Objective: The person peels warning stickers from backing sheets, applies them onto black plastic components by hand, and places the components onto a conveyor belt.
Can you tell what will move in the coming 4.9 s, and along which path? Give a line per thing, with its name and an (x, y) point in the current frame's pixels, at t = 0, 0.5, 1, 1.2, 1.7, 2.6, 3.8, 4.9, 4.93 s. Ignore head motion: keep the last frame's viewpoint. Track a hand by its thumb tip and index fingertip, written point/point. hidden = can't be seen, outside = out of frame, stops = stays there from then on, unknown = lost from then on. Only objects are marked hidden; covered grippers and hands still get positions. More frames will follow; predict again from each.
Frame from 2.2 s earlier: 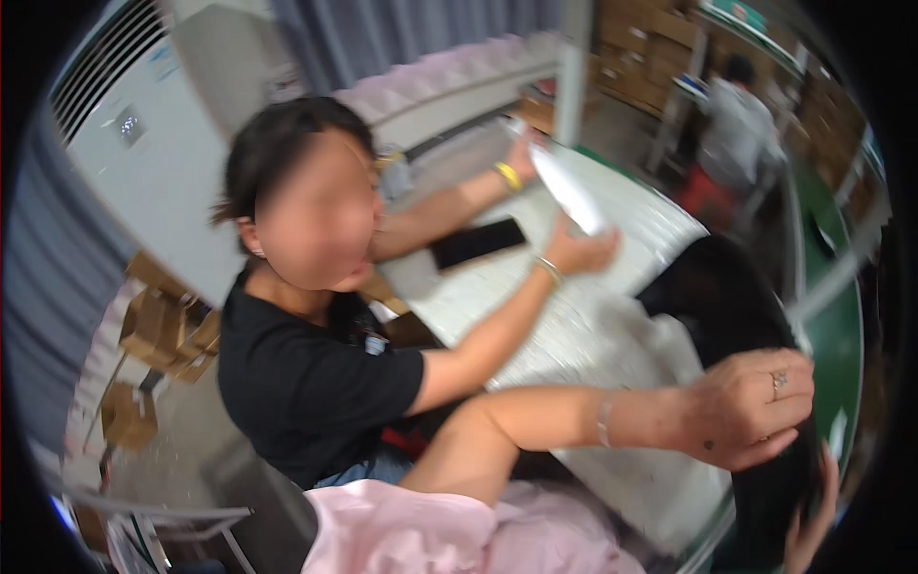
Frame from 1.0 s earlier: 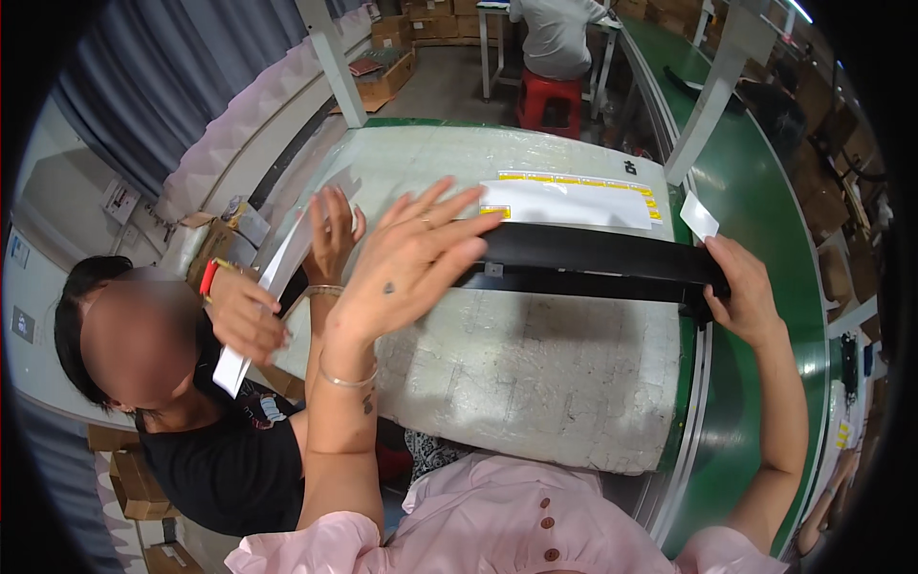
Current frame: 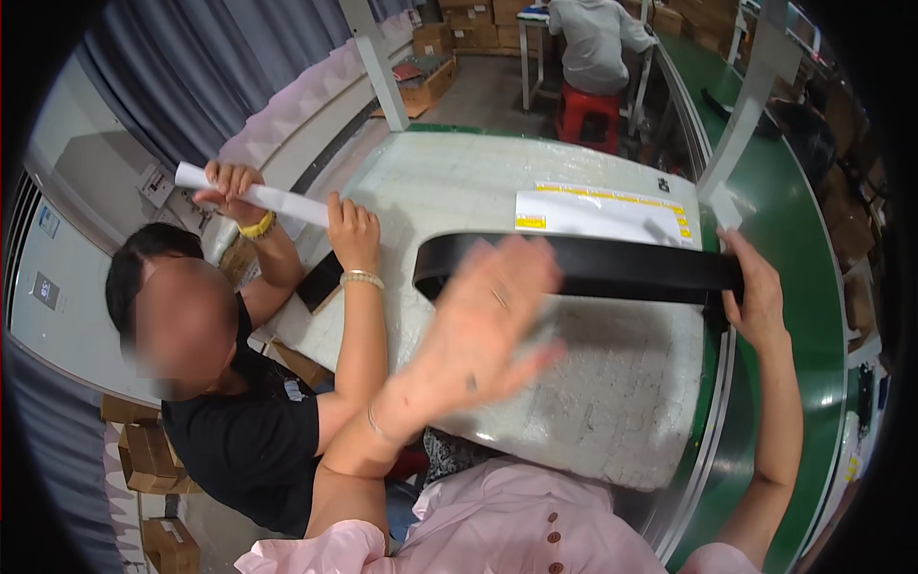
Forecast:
black plastic housing: (577, 268) (596, 263) stops
yellow warning sticker: (726, 210) (721, 194) (570, 193) (542, 198) (522, 197) (535, 232) (531, 271) stops
left hand: (551, 347)/(552, 277) (500, 180)/(491, 143) (506, 196)/(494, 183) (512, 214)/(511, 200) (502, 208)/(493, 206) (501, 229)/(492, 227) (504, 268)/(486, 264) stops
right hand: (734, 284)/(730, 231) (728, 288)/(728, 221) (607, 190)/(591, 187) (578, 186)/(560, 185) (567, 184)/(565, 164) (558, 221)/(568, 231) (561, 260)/(577, 268) stops

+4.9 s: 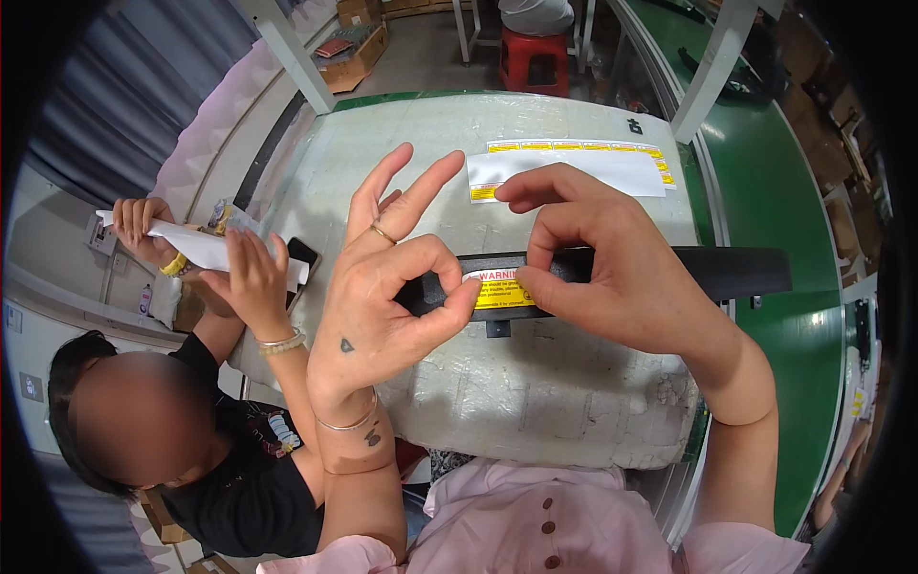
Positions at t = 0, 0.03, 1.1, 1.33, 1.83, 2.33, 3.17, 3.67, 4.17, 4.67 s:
black plastic housing: (577, 268) (577, 268) (577, 268) (633, 244) (665, 234) (782, 272) (809, 403) stops
yellow warning sticker: (498, 288) (498, 288) (500, 253) (477, 252) (482, 221) hidden hidden hidden hidden hidden
yellow warning sticker: (485, 192) (485, 192) (485, 192) (485, 192) (485, 192) (485, 192) (485, 192) (503, 174) (519, 158) (533, 144)
nearly empty white backing sheet: (574, 171) (574, 171) (574, 171) (574, 171) (574, 171) (566, 172) (558, 173) (566, 177) (596, 131) (540, 117)
left hand: (462, 288)/(441, 288) (462, 288)/(441, 288) (463, 295)/(447, 288) (438, 269)/(461, 255) (439, 237)/(450, 231) (507, 162)/(506, 108) (477, 188)/(471, 163) (467, 173)/(468, 166) (454, 121)/(453, 124) (497, 109)/(510, 94)
right hand: (536, 274)/(558, 276) (536, 274)/(558, 276) (549, 242)/(545, 207) (530, 299)/(505, 243) (577, 254)/(549, 206) (812, 250)/(817, 253) (657, 195)/(655, 188) (469, 200)/(477, 182) (483, 136)/(487, 122) (559, 137)/(554, 124)

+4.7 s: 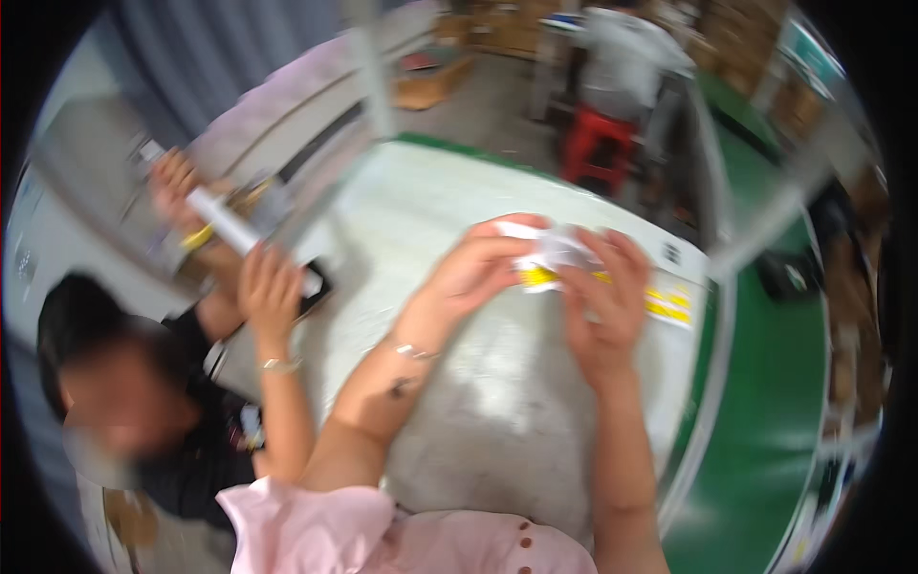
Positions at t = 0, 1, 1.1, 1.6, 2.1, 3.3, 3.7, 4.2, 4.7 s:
black plastic housing: (787, 276) (787, 276) (787, 276) (781, 276) (786, 330) (547, 374) (552, 363) (533, 408) (533, 408)
yellow warning sticker: (538, 276) (669, 281) (656, 269) (794, 305) hidden (766, 341) (768, 340) (698, 375) (477, 350)
nearly empty white backing sheet: (552, 251) (376, 193) (369, 167) hidden hidden (351, 214) stops
left hand: (514, 231)/(534, 213) (325, 238)/(315, 233) (316, 223)/(308, 214) (428, 289)/(401, 260) (444, 307)/(442, 293) (316, 395)/(301, 348) (364, 339)/(374, 304) (414, 347)/(405, 336) (423, 334)/(428, 316)
right hand: (560, 283)/(559, 272) (650, 269)/(698, 248) (644, 256)/(693, 242) (762, 281)/(790, 305) (795, 375)/(808, 379) (740, 392)/(770, 360) (742, 390)/(770, 355) (722, 443)/(716, 351) (533, 382)/(504, 327)

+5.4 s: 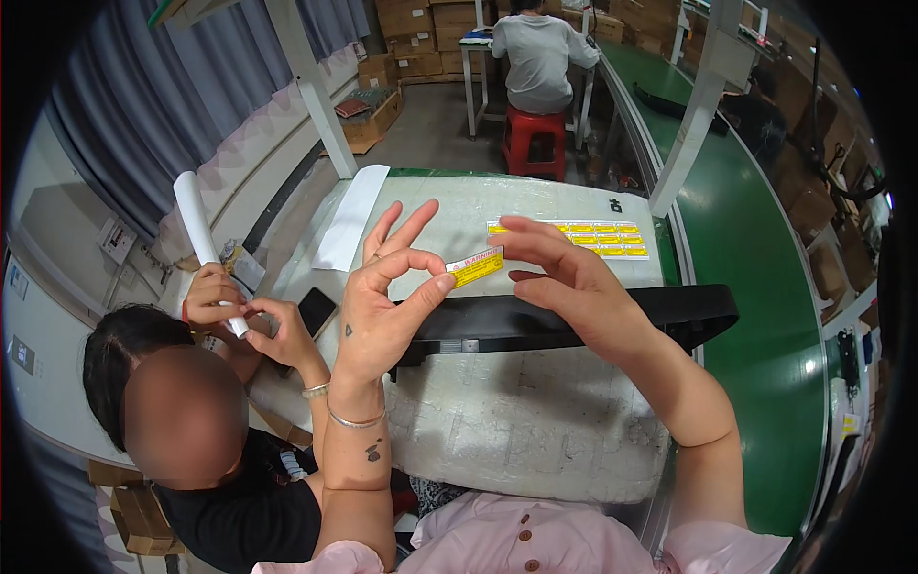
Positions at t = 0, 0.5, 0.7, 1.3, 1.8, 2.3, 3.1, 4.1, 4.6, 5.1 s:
yellow warning sticker: (475, 267) (478, 279) (477, 296) (474, 326) (471, 344) (471, 346) (471, 348) (468, 349) hidden hidden
left hand: (449, 282)/(444, 277) (450, 286)/(446, 283) (448, 296)/(438, 296) (448, 325)/(436, 326) (449, 341)/(435, 344) (450, 345)/(434, 346) (451, 348)/(433, 350) (447, 350)/(428, 349) (401, 350)/(406, 322) (433, 339)/(420, 316)
right hand: (522, 293)/(491, 240) (504, 268)/(511, 273) (496, 281)/(511, 288) (501, 315)/(518, 320) (503, 334)/(517, 338) (503, 335)/(515, 337) (503, 338)/(517, 341) (502, 341)/(511, 337) (427, 372)/(432, 352) (452, 368)/(453, 348)

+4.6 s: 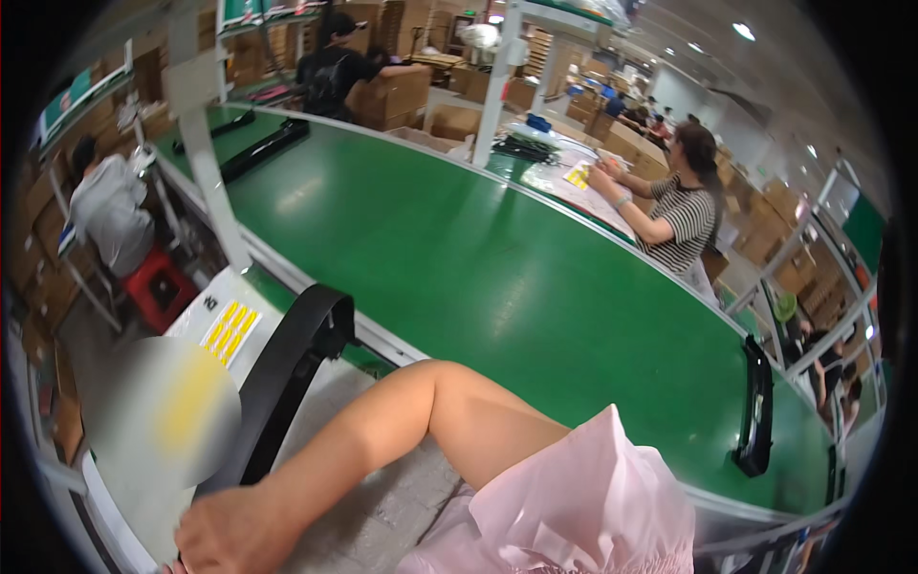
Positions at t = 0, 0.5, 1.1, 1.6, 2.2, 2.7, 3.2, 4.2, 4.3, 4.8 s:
black plastic housing: (280, 387) (280, 387) (280, 387) (280, 387) (290, 384) (284, 392) (311, 366) (505, 254) stops
left hand: outside/(183, 563) (205, 555)/(185, 549) outside/(197, 543) (210, 567)/(194, 551) (237, 571)/(200, 543) (240, 561)/(192, 529) (215, 567)/(146, 560) (272, 431)/(246, 404) (265, 405)/(237, 381) (260, 362)/(235, 350)
right hand: outside/(218, 562) (232, 563)/(214, 552) (231, 544)/(211, 530) (237, 520)/(212, 500) (274, 406)/(266, 393) (268, 412)/(255, 393) (349, 291)/(348, 284) (335, 247)/(335, 238) (320, 254)/(320, 240) (270, 284)/(281, 266)

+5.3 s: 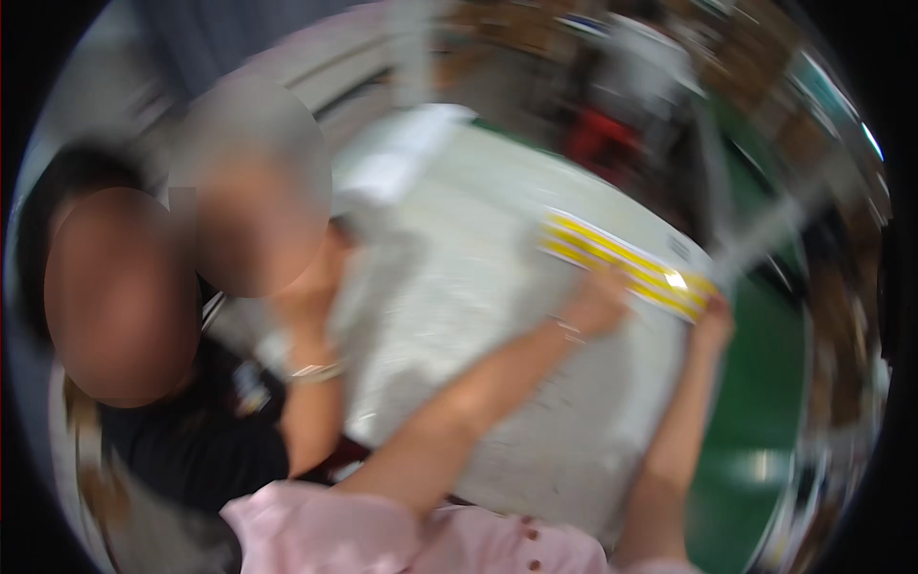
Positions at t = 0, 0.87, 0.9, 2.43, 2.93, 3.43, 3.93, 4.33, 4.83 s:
black plastic housing: (791, 263) (791, 263) (791, 263) (791, 263) (791, 263) (791, 263) (775, 303) (796, 428) (686, 356)
yellow warning sticker: hidden hidden hidden hidden (692, 276) (806, 275) (797, 332) (799, 368) (783, 481)
sheet of yellow warning stickers: (628, 267) (690, 309) (691, 311) (700, 320) (690, 320) (659, 257) (686, 277) stops
left hand: (633, 312)/(634, 278) (615, 202)/(620, 198) (616, 206)/(620, 203) (628, 240)/(638, 233) (673, 274)/(687, 264) (671, 215)/(672, 218) (666, 278)/(679, 266) (663, 314)/(683, 298) (677, 530)/(740, 499)
right hand: (714, 296)/(714, 291) (694, 282)/(702, 280) (691, 286)/(699, 281) (688, 300)/(710, 280) (698, 302)/(712, 286) (794, 306)/(796, 296) (769, 312)/(794, 332) (795, 465)/(821, 451) (773, 495)/(785, 494)

